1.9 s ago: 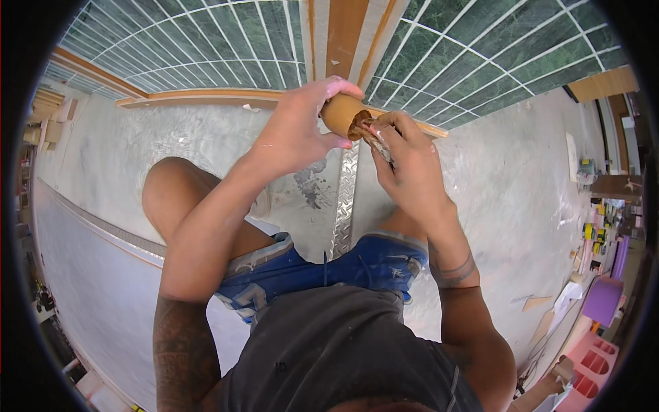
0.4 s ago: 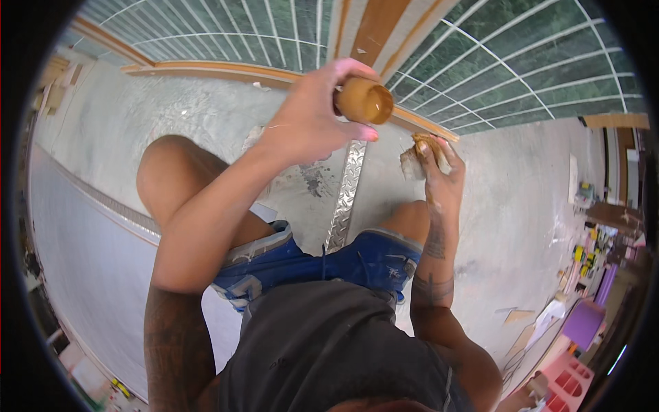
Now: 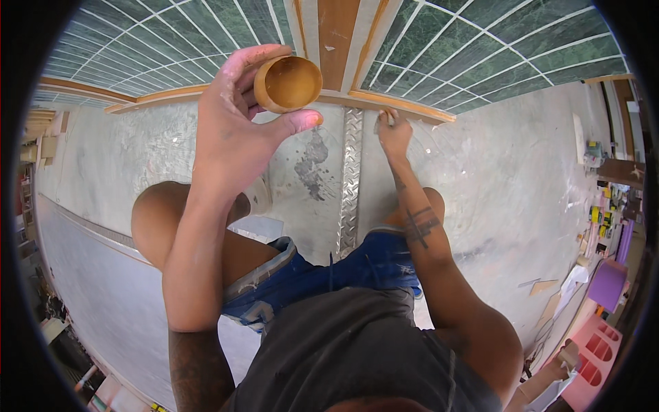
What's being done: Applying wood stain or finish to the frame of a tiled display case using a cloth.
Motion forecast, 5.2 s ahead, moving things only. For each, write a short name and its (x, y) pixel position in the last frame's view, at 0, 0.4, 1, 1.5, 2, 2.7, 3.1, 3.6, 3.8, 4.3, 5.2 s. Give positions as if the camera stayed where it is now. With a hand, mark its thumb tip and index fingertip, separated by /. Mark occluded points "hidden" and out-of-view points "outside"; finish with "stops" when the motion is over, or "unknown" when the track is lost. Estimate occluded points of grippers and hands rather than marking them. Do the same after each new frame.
small brown stain cup: (287, 83) (284, 89) (282, 88) (280, 88) (282, 86) (282, 86) (283, 87) (301, 82) (290, 85) (267, 77) (274, 79)
stained cloth rag: (386, 117) (359, 95) (433, 116) (361, 97) (424, 113) (393, 106) (360, 97) (445, 120) (471, 135) (452, 132) (434, 117)
right hand: (384, 112)/(388, 109) (356, 101)/(355, 95) (425, 117)/(423, 111) (358, 105)/(356, 97) (420, 120)/(418, 111) (396, 117)/(395, 105) (357, 104)/(357, 97) (442, 125)/(443, 120) (466, 136)/(467, 134) (450, 134)/(453, 128) (430, 121)/(433, 116)

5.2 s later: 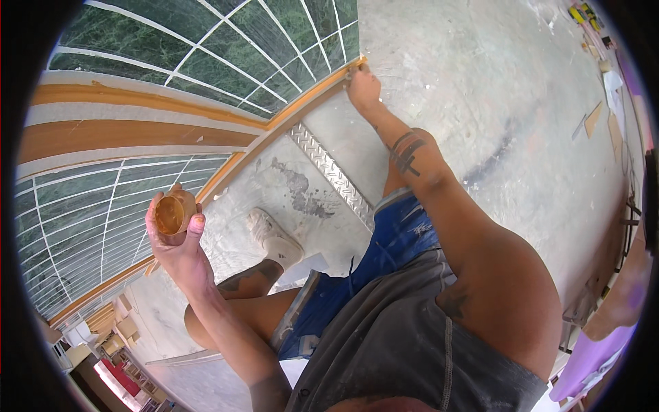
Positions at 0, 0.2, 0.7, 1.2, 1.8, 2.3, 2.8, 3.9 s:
small brown stain cup: (174, 213) (179, 205) (176, 209) (176, 213) (169, 222) (167, 226) (169, 222) (168, 227)
stained cloth rag: (353, 72) (350, 75) (375, 63) (343, 80) (283, 119) (328, 91) (285, 119) (303, 106)
left hand: (199, 213)/(161, 193) (204, 209)/(164, 188) (204, 209)/(163, 189) (202, 213)/(161, 191) (199, 223)/(155, 203) (197, 224)/(154, 205) (200, 224)/(153, 204) (198, 229)/(152, 208)
right hand: (353, 79)/(352, 72) (348, 85)/(346, 78) (379, 66)/(375, 59) (343, 87)/(341, 78) (286, 127)/(278, 123) (326, 100)/(321, 97) (292, 121)/(279, 120) (307, 110)/(301, 108)

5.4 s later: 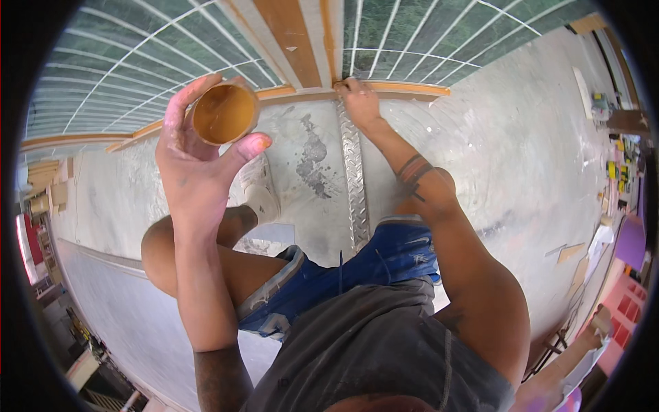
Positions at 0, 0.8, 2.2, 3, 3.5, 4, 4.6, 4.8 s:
small brown stain cup: (226, 112) (239, 111) (228, 110) (227, 113) (237, 107) (273, 104) (287, 90) (270, 95)
stained cloth rag: (344, 88) (461, 103) (342, 96) (341, 86) (431, 94) (428, 115) (336, 95) (329, 93)
left hand: (270, 139)/(220, 77) (277, 135)/(234, 75) (270, 136)/(219, 76) (269, 136)/(221, 75) (277, 133)/(230, 72) (302, 145)/(254, 64) (321, 130)/(264, 52) (304, 137)/(248, 56)
right hand: (346, 94)/(341, 90) (458, 107)/(454, 99) (338, 106)/(335, 96) (339, 94)/(336, 88) (429, 100)/(428, 93) (433, 115)/(434, 110) (334, 91)/(335, 88) (326, 90)/(329, 86)

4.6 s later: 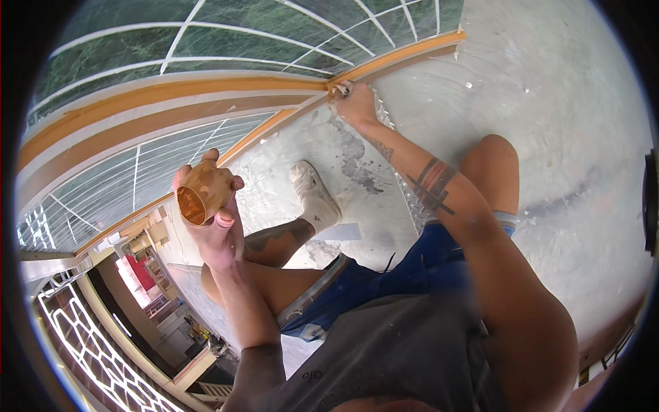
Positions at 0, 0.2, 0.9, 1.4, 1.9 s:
small brown stain cup: (204, 193) (198, 201) (188, 205) (184, 217) (174, 233)
stained cloth rag: (340, 92) (333, 92) (250, 117) (352, 106) (338, 83)
left hand: (227, 224)/(188, 158) (222, 231)/(181, 168) (209, 234)/(172, 172) (207, 246)/(167, 183) (194, 263)/(160, 200)
right hand: (334, 91)/(337, 84) (328, 91)/(332, 84) (249, 108)/(254, 102) (349, 109)/(350, 99) (344, 95)/(336, 86)

